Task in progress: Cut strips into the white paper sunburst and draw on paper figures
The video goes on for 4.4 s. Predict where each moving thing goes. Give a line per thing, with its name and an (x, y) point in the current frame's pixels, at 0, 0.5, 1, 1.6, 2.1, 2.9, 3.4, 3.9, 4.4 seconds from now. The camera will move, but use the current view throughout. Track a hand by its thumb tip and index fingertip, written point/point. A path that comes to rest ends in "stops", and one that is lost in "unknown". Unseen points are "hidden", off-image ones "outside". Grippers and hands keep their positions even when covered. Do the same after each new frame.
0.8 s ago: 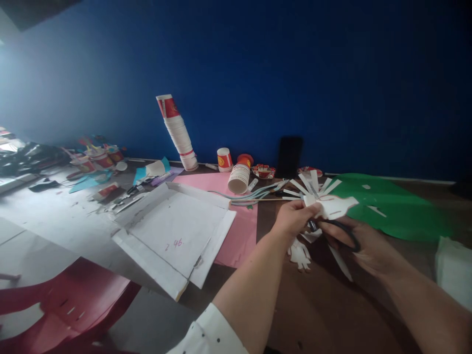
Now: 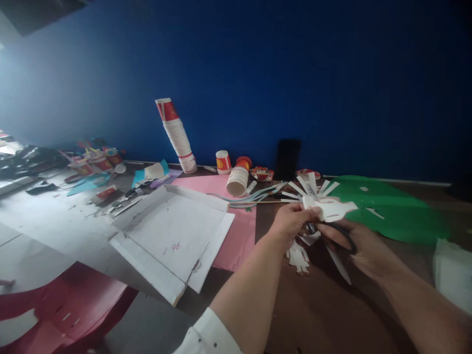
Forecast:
white paper doll cutout: (331, 210) (318, 211) (308, 207) (310, 208) (310, 208) (309, 209) (309, 209) stops
left hand: (326, 206)/(311, 214) (314, 202)/(302, 208) (307, 200)/(300, 204) (307, 202)/(303, 207) (310, 200)/(304, 207) stops
right hand: (316, 229)/(325, 239) (315, 227)/(322, 236) (317, 224)/(317, 233) (315, 226)/(319, 230) (316, 225)/(321, 234) (317, 224)/(321, 231) (319, 222)/(323, 233) (319, 222)/(323, 234) (319, 222)/(315, 226)

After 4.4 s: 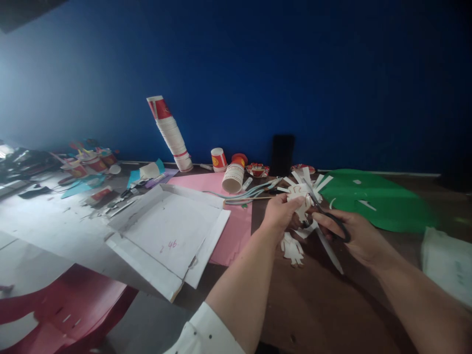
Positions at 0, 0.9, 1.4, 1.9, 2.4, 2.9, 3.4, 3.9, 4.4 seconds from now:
white paper doll cutout: (300, 201) (296, 194) (293, 193) (292, 193) (291, 193) (290, 194) (290, 195) (290, 195) (293, 199)
left hand: (305, 197)/(301, 201) (300, 193)/(295, 197) (296, 192)/(294, 196) (294, 192)/(292, 196) (295, 192)/(293, 197) (295, 192)/(292, 197) (293, 192)/(292, 197) (293, 192)/(292, 198) (299, 193)/(292, 203)
right hand: (311, 215)/(309, 219) (311, 216)/(309, 223) (310, 218)/(312, 227) (309, 221)/(307, 225) (309, 220)/(311, 229) (309, 221)/(312, 230) (309, 221)/(310, 228) (308, 222)/(305, 224) (309, 219)/(299, 222)

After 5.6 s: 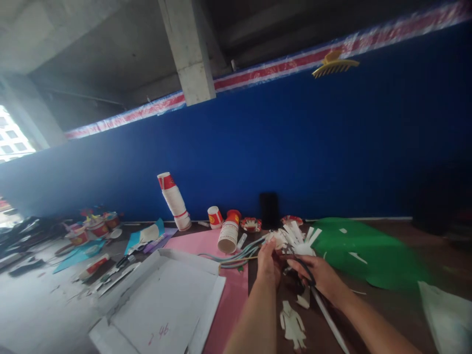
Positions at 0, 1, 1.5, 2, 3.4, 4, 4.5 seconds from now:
left hand: (277, 238)/(276, 241) (286, 244)/(281, 249) stops

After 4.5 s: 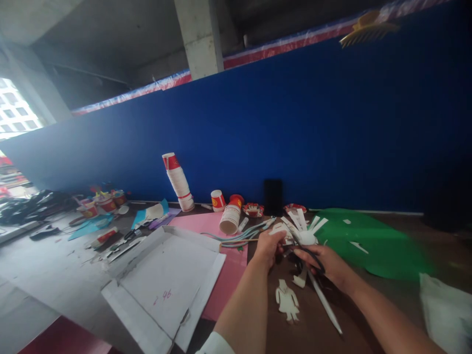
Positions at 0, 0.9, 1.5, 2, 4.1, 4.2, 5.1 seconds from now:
white paper doll cutout: (280, 231) (281, 231) (281, 232) (282, 231) (294, 238) (294, 238) (296, 243)
black-handled scissors: (302, 250) (302, 250) (302, 250) (302, 250) (310, 251) (310, 252) (315, 252)
left hand: (287, 231)/(281, 235) (289, 233)/(284, 236) (289, 233)/(284, 237) (289, 232)/(284, 237) (297, 235)/(294, 238) (298, 235)/(295, 238) (296, 232)/(290, 237)
right hand: (293, 250)/(296, 261) (294, 249)/(293, 259) (294, 249)/(293, 259) (294, 249)/(295, 259) (295, 249)/(289, 247) (295, 249)/(291, 248) (298, 251)/(296, 256)

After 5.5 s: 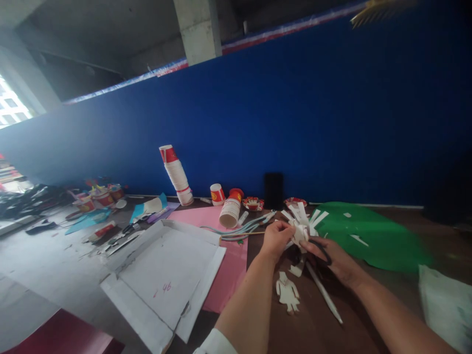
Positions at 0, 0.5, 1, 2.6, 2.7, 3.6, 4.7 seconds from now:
white paper doll cutout: (299, 234) (301, 232) (300, 232) (306, 234) stops
right hand: (299, 243)/(303, 253) (300, 240)/(307, 254) (300, 240)/(307, 255) (300, 244)/(303, 250) (301, 243)/(306, 253) (302, 240)/(314, 259) (300, 241)/(317, 258)

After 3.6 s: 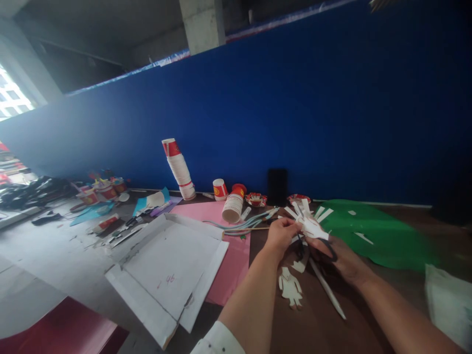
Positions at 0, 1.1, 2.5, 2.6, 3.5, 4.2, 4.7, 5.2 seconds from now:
right hand: (307, 236)/(318, 255) (305, 238)/(321, 255) (306, 241)/(312, 248) (306, 242)/(311, 247) (304, 239)/(318, 253) (303, 239)/(317, 250) (305, 238)/(312, 247) (303, 242)/(310, 247)

